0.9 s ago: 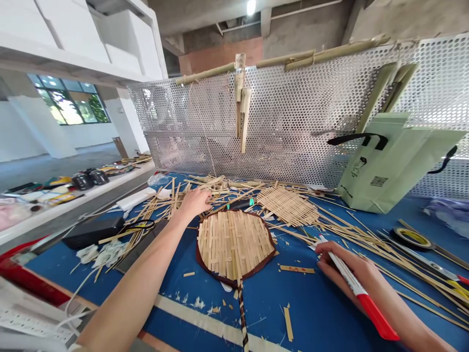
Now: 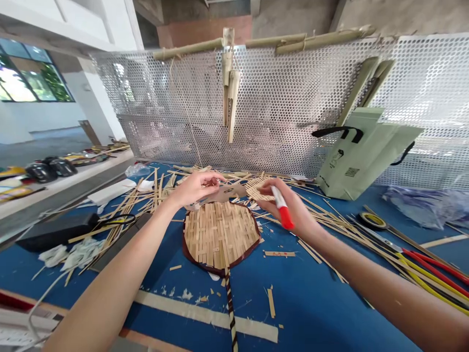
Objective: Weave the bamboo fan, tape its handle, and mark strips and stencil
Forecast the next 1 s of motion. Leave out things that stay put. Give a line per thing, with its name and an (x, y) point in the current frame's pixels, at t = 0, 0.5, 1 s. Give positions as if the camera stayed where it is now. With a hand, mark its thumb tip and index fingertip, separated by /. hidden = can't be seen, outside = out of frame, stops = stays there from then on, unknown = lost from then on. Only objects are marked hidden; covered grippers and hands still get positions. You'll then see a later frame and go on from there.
white marker with red cap: (281, 205) (326, 204) (360, 275)
brown cardboard stencil with cutouts: (222, 194) (264, 194) (297, 278)
left hand: (219, 187)/(225, 183) (210, 176)/(213, 171) (297, 265)/(289, 252)
right hand: (255, 202)/(262, 192) (280, 193)/(292, 187) (310, 262)/(319, 253)

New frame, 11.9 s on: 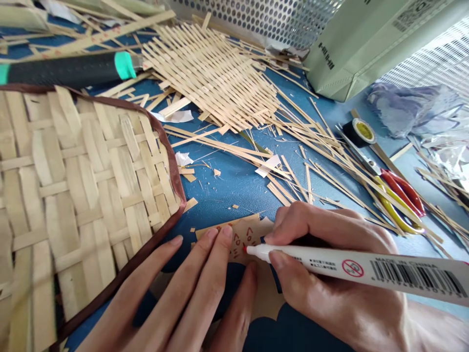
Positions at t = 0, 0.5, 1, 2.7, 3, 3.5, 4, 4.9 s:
white marker with red cap: (381, 271) (380, 269) (454, 238) hidden (408, 273) (392, 276) (392, 282) (412, 270)
right hand: (271, 246)/(295, 270) (265, 240)/(301, 267) (336, 205)/(344, 221) (323, 225)/(317, 238) (281, 256)/(295, 280) (274, 257)/(288, 280) (272, 263)/(289, 287) (285, 251)/(303, 273)

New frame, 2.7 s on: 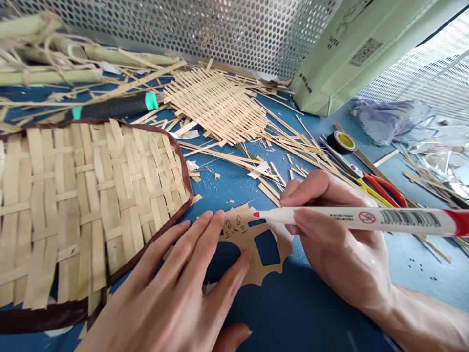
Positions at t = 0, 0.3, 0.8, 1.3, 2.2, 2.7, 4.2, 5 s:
white marker with red cap: (370, 219) (341, 230) (334, 234) (333, 237) (343, 227) (336, 238) (337, 239) (362, 235)
left hand: (238, 313)/(246, 257) (236, 319)/(242, 255) (237, 316)/(242, 254) (237, 316)/(243, 252) (232, 315)/(240, 255) (236, 323)/(247, 257) (237, 324)/(243, 260) (233, 328)/(241, 260)
right hand: (287, 202)/(287, 215) (263, 231)/(273, 246) (260, 233)/(269, 248) (258, 237)/(269, 251) (267, 228)/(279, 242) (263, 237)/(279, 251) (265, 237)/(281, 250) (277, 230)/(286, 245)

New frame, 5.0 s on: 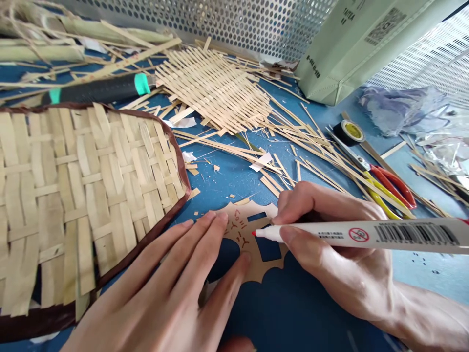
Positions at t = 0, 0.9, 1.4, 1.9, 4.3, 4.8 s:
white marker with red cap: (385, 235) (371, 240) (351, 237) (348, 236) (396, 229) (389, 250)
brown cardboard stencil with cutouts: (237, 242) (231, 233) stops
left hand: (234, 327)/(243, 258) (237, 325)/(247, 248) (235, 332)/(241, 250) (237, 329)/(242, 248) (228, 321)/(238, 254) (230, 320)/(239, 247)
right hand: (283, 228)/(292, 244) (270, 232)/(284, 245) (264, 236)/(276, 248) (264, 234)/(272, 246) (287, 214)/(292, 224) (276, 232)/(284, 241)

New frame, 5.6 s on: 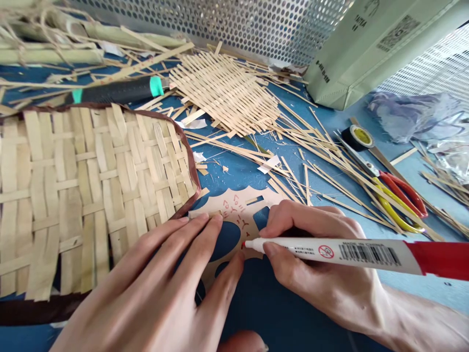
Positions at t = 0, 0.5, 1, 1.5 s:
white marker with red cap: (353, 253) (363, 245) (362, 243) (361, 259)
left hand: (235, 329)/(241, 252) (233, 328)/(242, 253) (234, 328)/(243, 251) (237, 339)/(242, 251)
right hand: (269, 244)/(272, 255) (274, 239)/(282, 250) (278, 237)/(284, 249) (272, 247)/(280, 263)

